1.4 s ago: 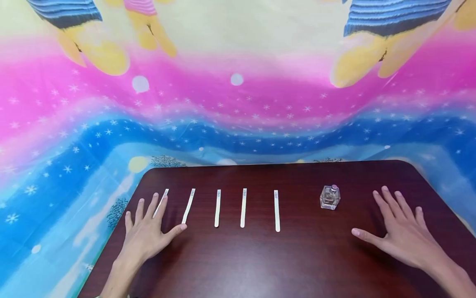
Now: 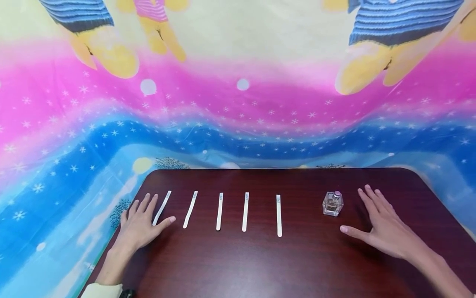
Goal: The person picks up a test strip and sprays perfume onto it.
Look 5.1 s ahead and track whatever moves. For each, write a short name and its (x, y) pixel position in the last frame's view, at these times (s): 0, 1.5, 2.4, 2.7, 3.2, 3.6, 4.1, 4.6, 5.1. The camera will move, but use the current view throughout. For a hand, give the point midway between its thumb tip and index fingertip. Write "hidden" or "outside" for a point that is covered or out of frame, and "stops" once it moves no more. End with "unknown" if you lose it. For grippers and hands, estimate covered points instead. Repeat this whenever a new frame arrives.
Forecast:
white paper test strip: (162, 208) (162, 208) (162, 206) (161, 207) (163, 207) (163, 206) (165, 204) (177, 202) (189, 201)
left hand: (167, 206) (157, 205) (160, 215) (159, 216) (160, 216) (160, 216) (162, 214) (175, 213) (188, 211)
right hand: (355, 208) (344, 201) (336, 202) (333, 201) (335, 202) (340, 198) (343, 196) (342, 194) (340, 192)

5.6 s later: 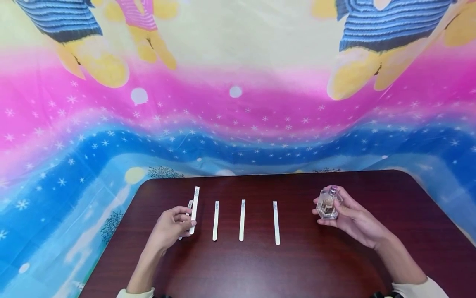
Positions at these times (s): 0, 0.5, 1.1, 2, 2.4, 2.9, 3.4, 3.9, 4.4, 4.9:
white paper test strip: (194, 210) (210, 208) (222, 209) (230, 211) (234, 210) (239, 210) (244, 209) (251, 210) (258, 210) (266, 211)
glass perfume bottle: (328, 204) (326, 205) (325, 205) (323, 208) (322, 207) (319, 205) (314, 206) (311, 206) (307, 206) (303, 203)
left hand: (197, 219) (212, 217) (223, 217) (232, 219) (236, 218) (241, 219) (246, 217) (253, 218) (261, 219) (269, 220)
right hand: (332, 196) (328, 196) (327, 197) (324, 195) (322, 194) (319, 192) (312, 193) (308, 191) (303, 191) (299, 189)

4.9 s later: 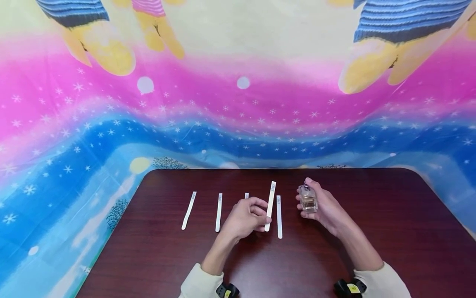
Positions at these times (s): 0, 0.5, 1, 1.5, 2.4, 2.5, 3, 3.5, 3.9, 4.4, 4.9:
white paper test strip: (270, 206) (273, 207) (272, 208) (274, 210) (276, 211) (276, 211) (277, 212) (280, 213) (281, 213) stops
left hand: (273, 215) (275, 216) (274, 217) (277, 218) (279, 220) (279, 219) (280, 220) (283, 221) (285, 220) stops

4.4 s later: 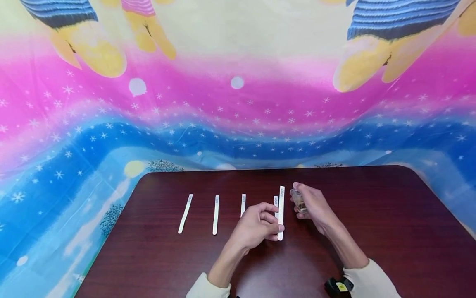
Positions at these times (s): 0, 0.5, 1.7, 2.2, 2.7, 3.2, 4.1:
white paper test strip: (281, 213) (282, 213) (280, 212) (275, 211) (270, 211) (256, 211) (214, 211)
glass perfume bottle: (299, 202) (299, 203) (300, 200) (304, 198) (308, 197) (312, 200) (331, 205)
left hand: (286, 221) (286, 220) (285, 220) (278, 220) (271, 219) (257, 220) (215, 219)
right hand: (295, 189) (294, 190) (297, 188) (302, 186) (306, 186) (310, 189) (330, 193)

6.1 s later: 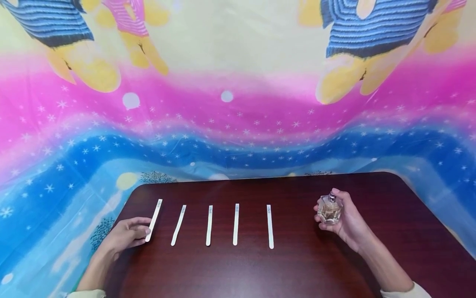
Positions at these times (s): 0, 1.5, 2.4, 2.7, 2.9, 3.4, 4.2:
left hand: (151, 227) (144, 228) (143, 229) (152, 225) (163, 225) (173, 229) (178, 234)

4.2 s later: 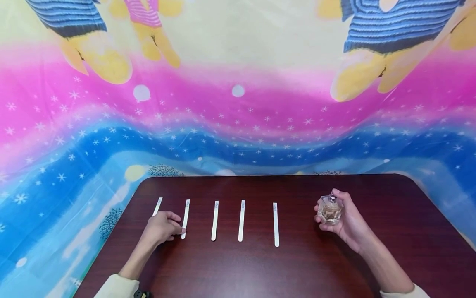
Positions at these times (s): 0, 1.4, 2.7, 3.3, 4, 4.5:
white paper test strip: (185, 219) (187, 217) (205, 212) (216, 212) (234, 212) (249, 213)
glass perfume bottle: (330, 209) (329, 210) (327, 208) (326, 207) (321, 206) (317, 206)
left hand: (184, 228) (184, 229) (205, 220) (217, 219) (235, 220) (251, 221)
right hand: (330, 197) (328, 198) (328, 196) (326, 196) (321, 195) (315, 193)

